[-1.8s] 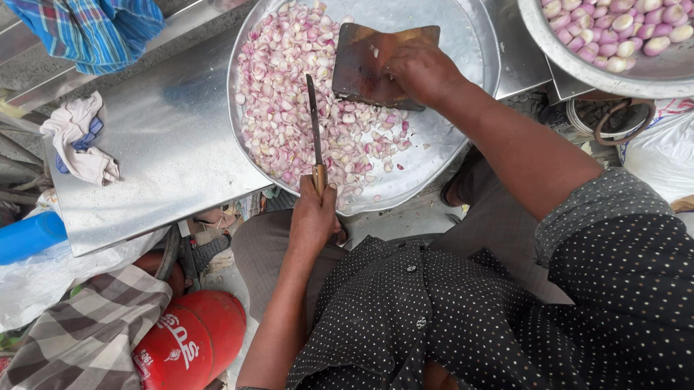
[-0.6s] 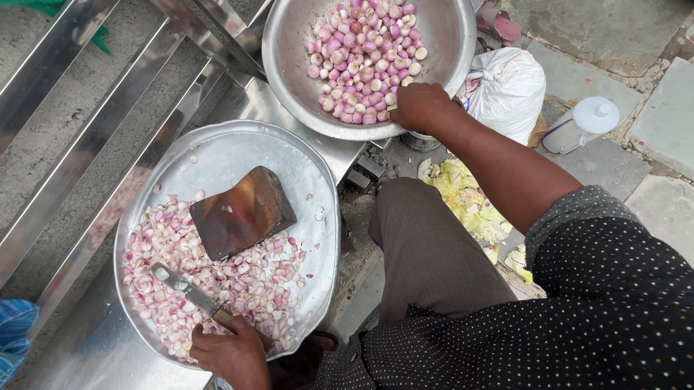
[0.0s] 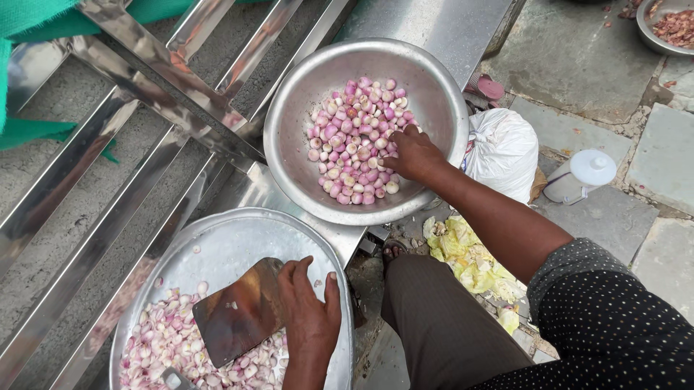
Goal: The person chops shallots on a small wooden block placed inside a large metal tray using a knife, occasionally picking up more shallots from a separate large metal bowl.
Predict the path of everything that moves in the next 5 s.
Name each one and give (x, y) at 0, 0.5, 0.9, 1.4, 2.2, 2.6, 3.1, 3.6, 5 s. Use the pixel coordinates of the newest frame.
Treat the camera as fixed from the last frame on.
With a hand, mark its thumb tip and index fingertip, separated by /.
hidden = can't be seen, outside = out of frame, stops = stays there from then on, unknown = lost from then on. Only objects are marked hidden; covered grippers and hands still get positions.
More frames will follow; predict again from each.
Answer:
wooden-handled knife: (179, 381) (179, 381) (179, 381) (179, 381) (179, 381) (179, 381) (179, 381) (179, 381) outside
handful of peeled shallots: (356, 135) (376, 135) (386, 126) (395, 111) (402, 106) (301, 172) (264, 369) outside outside
left hand: (331, 278)/(307, 259) (352, 142)/(324, 127) (383, 120)/(355, 108) (397, 109)/(383, 105) (404, 109)/(387, 96) (319, 161)/(299, 160) (275, 338)/(256, 334) (282, 365)/(273, 351) outside
right hand: (386, 166)/(395, 140) (402, 136)/(424, 118) (399, 112)/(407, 115) (401, 105)/(393, 109) (407, 100)/(396, 103) (324, 145)/(316, 154) (273, 322)/(265, 325) (287, 326)/(285, 328) (295, 384)/(281, 376)

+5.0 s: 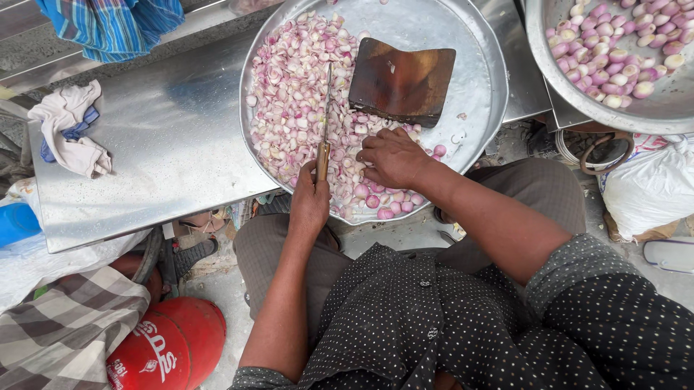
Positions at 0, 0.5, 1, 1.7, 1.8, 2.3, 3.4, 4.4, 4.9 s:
wooden-handled knife: (325, 130) (311, 139) (340, 138) (382, 123) (385, 118) (394, 115) (409, 117) (403, 122) (414, 105)
small peeled shallot: hidden hidden hidden (417, 94) (417, 95) (412, 97) (406, 98) (406, 96) (404, 82)
left hand: (321, 179)/(312, 161) (313, 185)/(308, 169) (340, 186)/(327, 171) (382, 162)/(381, 171) (387, 156)/(385, 166) (396, 151)/(392, 156) (403, 155)/(389, 152) (400, 159)/(392, 157) (397, 153)/(383, 150)
right hand: (369, 175)/(362, 160) (383, 169)/(376, 158) (373, 176)/(364, 163) (416, 102)/(418, 87) (417, 101)/(420, 90) (415, 98)/(416, 91) (414, 99)/(410, 92) (411, 99)/(409, 94) (409, 92)/(405, 91)

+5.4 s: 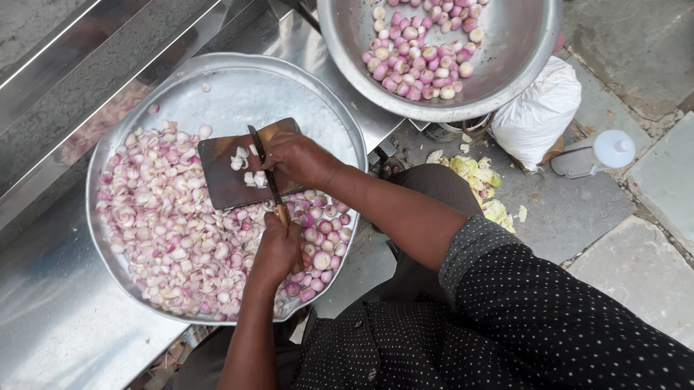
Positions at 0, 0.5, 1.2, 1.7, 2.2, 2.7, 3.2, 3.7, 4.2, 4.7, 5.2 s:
wooden-handled knife: (273, 188) (277, 199) (226, 223) (254, 219) (268, 193) (276, 199) (280, 199) (276, 196) (277, 199) (279, 193) (237, 214)
small peeled shallot: (265, 164) (284, 170) hidden hidden hidden hidden hidden hidden hidden hidden hidden
left hand: (295, 223)/(285, 226) (298, 226)/(293, 227) (265, 244)/(255, 248) (275, 248)/(264, 252) (286, 220)/(280, 223) (290, 225)/(277, 225) (295, 225)/(286, 227) (299, 227)/(292, 227) (295, 225)/(289, 226) (298, 224)/(290, 223) (266, 241)/(258, 248)
right hand: (274, 166)/(268, 168) (288, 168)/(280, 168) (306, 208)/(294, 198) (281, 183)/(273, 176) (270, 174)/(268, 167) (279, 172)/(274, 171) (278, 171)/(274, 170) (278, 171)/(273, 169) (281, 170)/(274, 169) (283, 170)/(280, 171) (292, 206)/(281, 203)

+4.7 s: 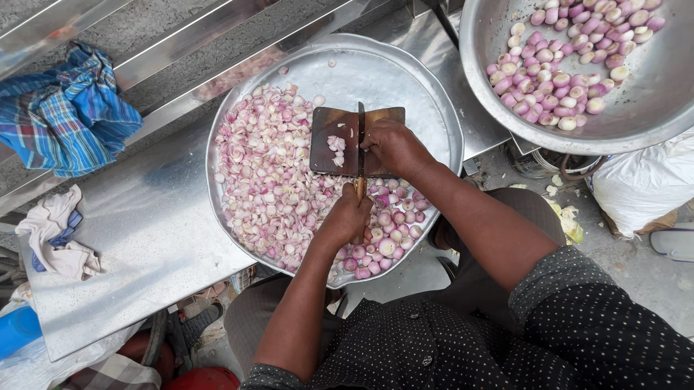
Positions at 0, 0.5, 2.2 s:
wooden-handled knife: (361, 168) (318, 175) hidden
left hand: (370, 202)/(360, 199) (335, 208)/(325, 212) unknown
right hand: (370, 148)/(367, 148) (372, 183)/(364, 177) (344, 171)/(340, 159)

